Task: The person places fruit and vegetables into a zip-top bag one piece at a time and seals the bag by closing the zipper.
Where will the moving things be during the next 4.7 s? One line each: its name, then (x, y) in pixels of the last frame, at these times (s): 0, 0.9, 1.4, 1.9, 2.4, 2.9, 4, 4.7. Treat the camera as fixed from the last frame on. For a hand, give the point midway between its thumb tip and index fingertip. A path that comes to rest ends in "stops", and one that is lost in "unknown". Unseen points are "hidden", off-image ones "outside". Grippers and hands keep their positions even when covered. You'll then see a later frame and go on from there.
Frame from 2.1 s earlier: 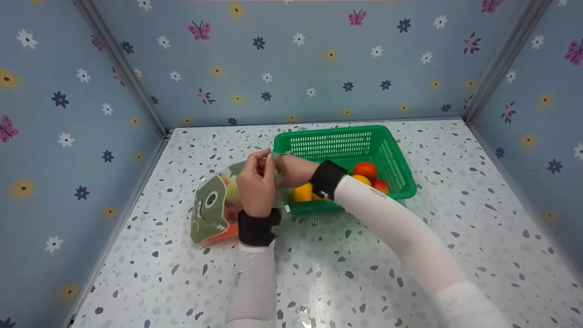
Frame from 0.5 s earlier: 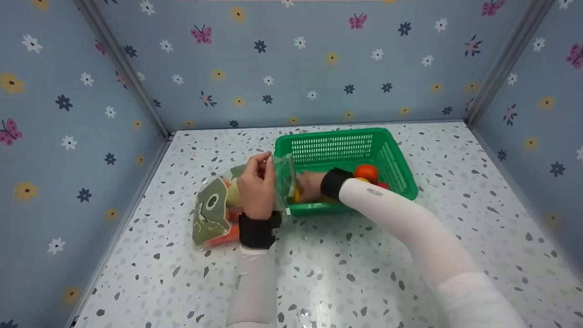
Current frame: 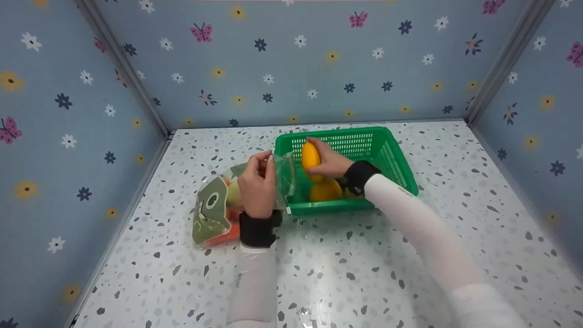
yellow mango: (312, 160) (297, 188) (256, 188) (237, 189) (236, 194) (235, 203) stops
right hand: (301, 151) (282, 181) (260, 181) (286, 187) (285, 187) (265, 184) (301, 185) (307, 190)

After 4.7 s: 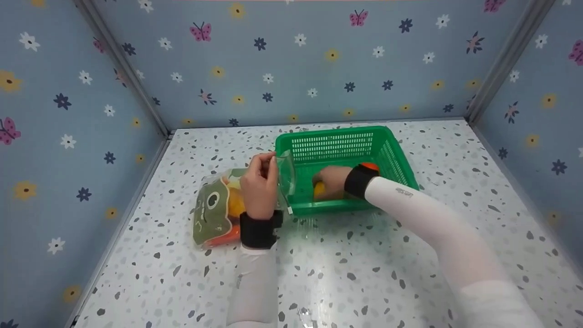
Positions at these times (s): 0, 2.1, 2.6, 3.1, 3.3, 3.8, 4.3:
yellow mango: (325, 190) (226, 181) hidden hidden hidden hidden hidden
left hand: (269, 152) (253, 149) (257, 159) (252, 153) stops
right hand: (307, 190) (242, 178) (242, 177) (248, 185) (261, 181) (312, 143) (327, 168)

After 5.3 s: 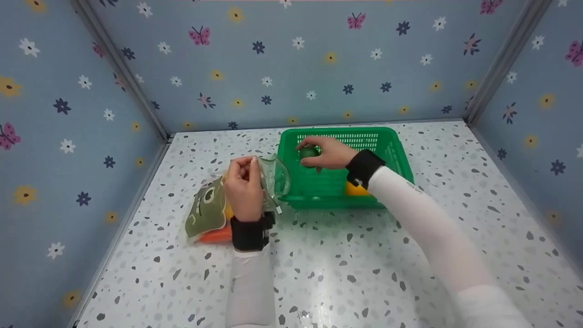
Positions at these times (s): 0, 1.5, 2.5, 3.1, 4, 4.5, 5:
round yellow-orange citrus: (356, 188) (356, 188) (359, 189) (348, 183) (282, 188) hidden hidden
left hand: (250, 155) (255, 155) (255, 155) (255, 155) (256, 155) (264, 157) (256, 155)
right hand: (293, 154) (258, 192) (336, 180) (331, 177) (265, 178) unknown

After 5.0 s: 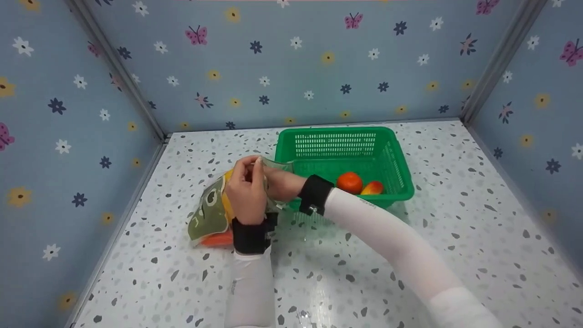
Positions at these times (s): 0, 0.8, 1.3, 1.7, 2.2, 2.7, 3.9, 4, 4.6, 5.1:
red-orange tomato: (349, 183) (349, 183) (349, 183) (346, 184) (328, 165) (281, 184) (269, 184) stops
right hand: (251, 187) (289, 160) (327, 170) (330, 180) (313, 159) (266, 172) (263, 184) (272, 180) (330, 167) (357, 189)

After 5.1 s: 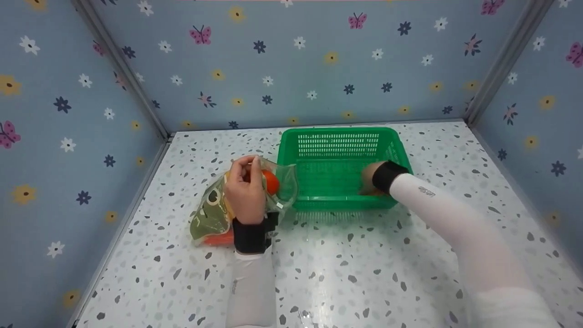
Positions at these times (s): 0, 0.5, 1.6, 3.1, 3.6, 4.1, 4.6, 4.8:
clear zip-top bag with green cartoon print: (224, 206) (224, 206) (224, 205) (249, 191) (238, 167) (243, 171) stops
red-orange tomato: (269, 183) (269, 183) (269, 183) (245, 172) hidden hidden hidden hidden
red and yellow peach: (373, 190) (355, 186) (275, 189) (261, 176) (249, 153) (251, 155) (249, 155) (245, 157)
left hand: (252, 155) (252, 155) (253, 155) (223, 135) (177, 97) (218, 108) (232, 126) (226, 125)
right hand: (360, 189) (340, 177) (264, 187) (271, 170) (250, 106) (245, 105) (239, 108) (227, 129)

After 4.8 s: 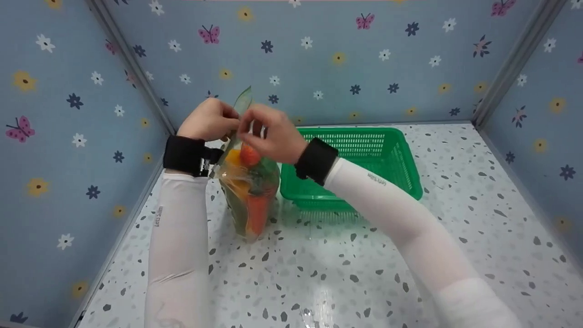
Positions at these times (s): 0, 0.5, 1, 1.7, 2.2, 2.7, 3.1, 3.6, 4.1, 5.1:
clear zip-top bag with green cartoon print: (249, 173) (250, 174) (250, 176) (250, 177) (247, 178) (247, 177) (249, 176) (246, 176) (236, 194) hidden
left hand: (232, 123) (230, 105) (217, 150) (213, 150) (219, 138) (219, 137) (220, 142) (219, 137) (234, 129) unknown
right hand: (234, 127) (224, 142) (226, 135) (215, 143) (230, 127) (242, 115) (265, 98) (250, 154) (235, 155) unknown

